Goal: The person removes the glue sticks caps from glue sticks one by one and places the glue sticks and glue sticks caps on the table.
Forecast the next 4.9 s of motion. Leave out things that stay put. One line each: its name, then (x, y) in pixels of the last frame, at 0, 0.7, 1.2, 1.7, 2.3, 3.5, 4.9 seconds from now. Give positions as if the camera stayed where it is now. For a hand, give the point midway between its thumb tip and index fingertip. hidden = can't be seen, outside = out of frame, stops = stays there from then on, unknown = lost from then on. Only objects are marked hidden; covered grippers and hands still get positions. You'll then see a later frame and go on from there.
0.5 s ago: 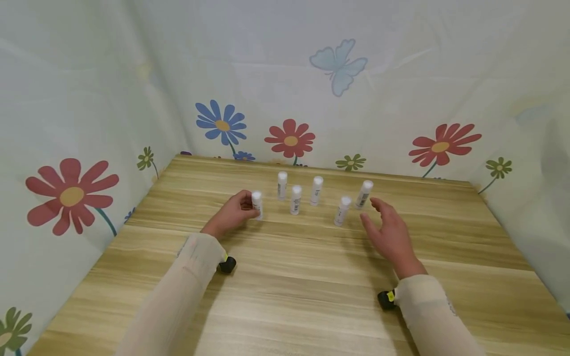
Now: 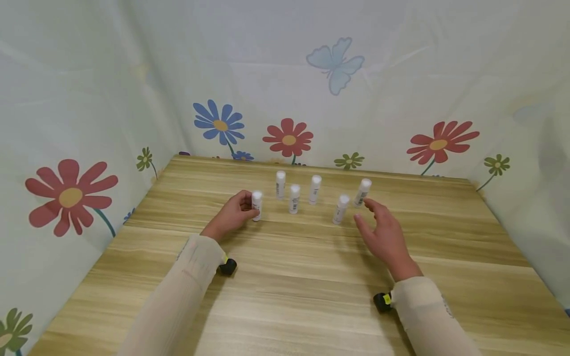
white glue stick: (256, 206) (265, 208) (278, 214) (291, 225) (297, 232) (292, 236) (270, 230)
translucent glue stick cap: (257, 196) (268, 198) (285, 207) (301, 218) (310, 225) (330, 222) (343, 241)
left hand: (263, 204) (272, 207) (284, 216) (296, 227) (303, 234) (299, 237) (277, 228)
right hand: (362, 206) (351, 208) (335, 214) (323, 221) (314, 225) (333, 221) (343, 240)

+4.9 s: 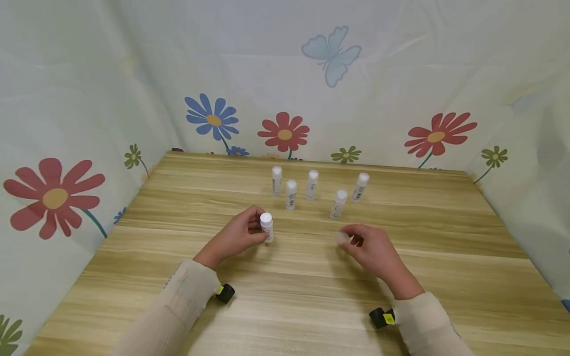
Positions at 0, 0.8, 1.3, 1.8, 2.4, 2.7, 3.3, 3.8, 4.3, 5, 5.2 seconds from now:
left hand: (274, 226) (275, 228) (275, 229) (274, 227) (273, 210) (275, 204) (282, 200) (289, 197) (296, 197) stops
right hand: (342, 236) (345, 244) (344, 245) (345, 243) (339, 233) (336, 228) (331, 223) (327, 218) (325, 216) stops

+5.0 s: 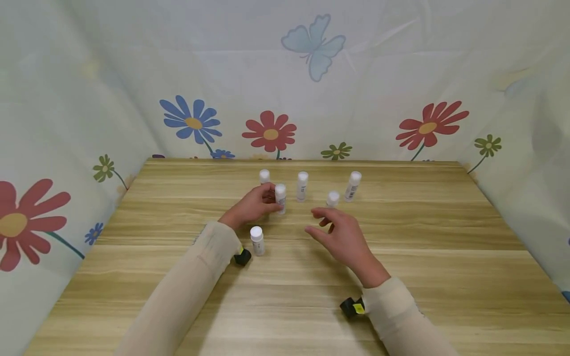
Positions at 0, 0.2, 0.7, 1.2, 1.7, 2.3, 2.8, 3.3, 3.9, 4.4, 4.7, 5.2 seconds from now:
white glue stick: (280, 199) (279, 199) (279, 199) (279, 198) (287, 206) (294, 221) (293, 224) (289, 223) (281, 211) (264, 204) (257, 206) (256, 215)
translucent glue stick cap: (280, 189) (280, 190) (280, 187) (285, 187) (296, 198) (307, 216) (307, 220) (311, 217) (322, 216) (335, 224) (340, 227) (341, 232)
left hand: (287, 199) (286, 200) (286, 198) (286, 198) (293, 208) (299, 223) (296, 225) (294, 225) (288, 215) (273, 204) (266, 205) (264, 214)
right hand: (312, 219) (312, 219) (312, 219) (311, 217) (309, 215) (307, 216) (306, 219) (312, 216) (325, 214) (336, 222) (340, 224) (342, 229)

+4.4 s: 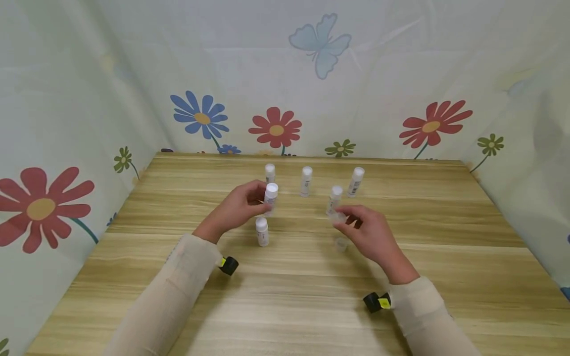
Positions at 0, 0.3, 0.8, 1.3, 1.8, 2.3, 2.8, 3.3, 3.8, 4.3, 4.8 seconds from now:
white glue stick: (270, 199) (263, 201) (262, 209) stops
translucent glue stick cap: (338, 219) (343, 222) (344, 226) (343, 227) (343, 227) (342, 230) (342, 230) hidden hidden hidden hidden
left hand: (279, 199) (272, 200) (269, 208) (269, 209) (269, 209) (265, 200) (265, 190) (267, 184) (272, 181) stops
right hand: (339, 217) (342, 219) (344, 224) (343, 226) (343, 225) (341, 215) (337, 205) (329, 199) (320, 198) (313, 197) (309, 197)

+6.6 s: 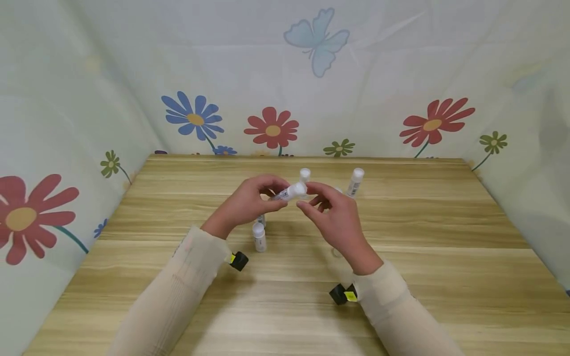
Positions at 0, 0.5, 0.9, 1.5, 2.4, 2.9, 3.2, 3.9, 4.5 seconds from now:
white glue stick: (287, 195) (294, 210) (298, 217) (298, 219) (292, 216) (274, 191) (254, 180) (252, 196) (257, 195)
translucent glue stick cap: (299, 189) (309, 205) (316, 213) (318, 215) (330, 212) (344, 208) (355, 209) (357, 219) (356, 224)
left hand: (294, 196) (300, 210) (307, 217) (306, 219) (297, 217) (281, 192) (262, 180) (259, 197) (261, 200)
right hand: (305, 194) (315, 205) (318, 211) (319, 214) (334, 211) (347, 207) (355, 207) (356, 218) (354, 222)

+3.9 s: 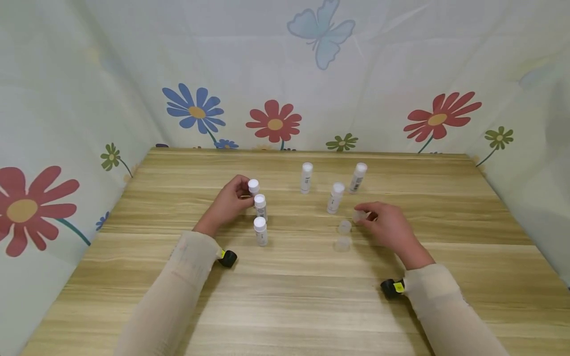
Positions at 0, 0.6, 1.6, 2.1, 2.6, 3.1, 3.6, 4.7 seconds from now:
left hand: (260, 192) (263, 195) (259, 184) (285, 181) (310, 181) (324, 185) (332, 190) (338, 197)
right hand: (358, 213) (356, 218) (357, 215) (354, 205) (354, 196) (352, 192) (347, 189) (347, 190)

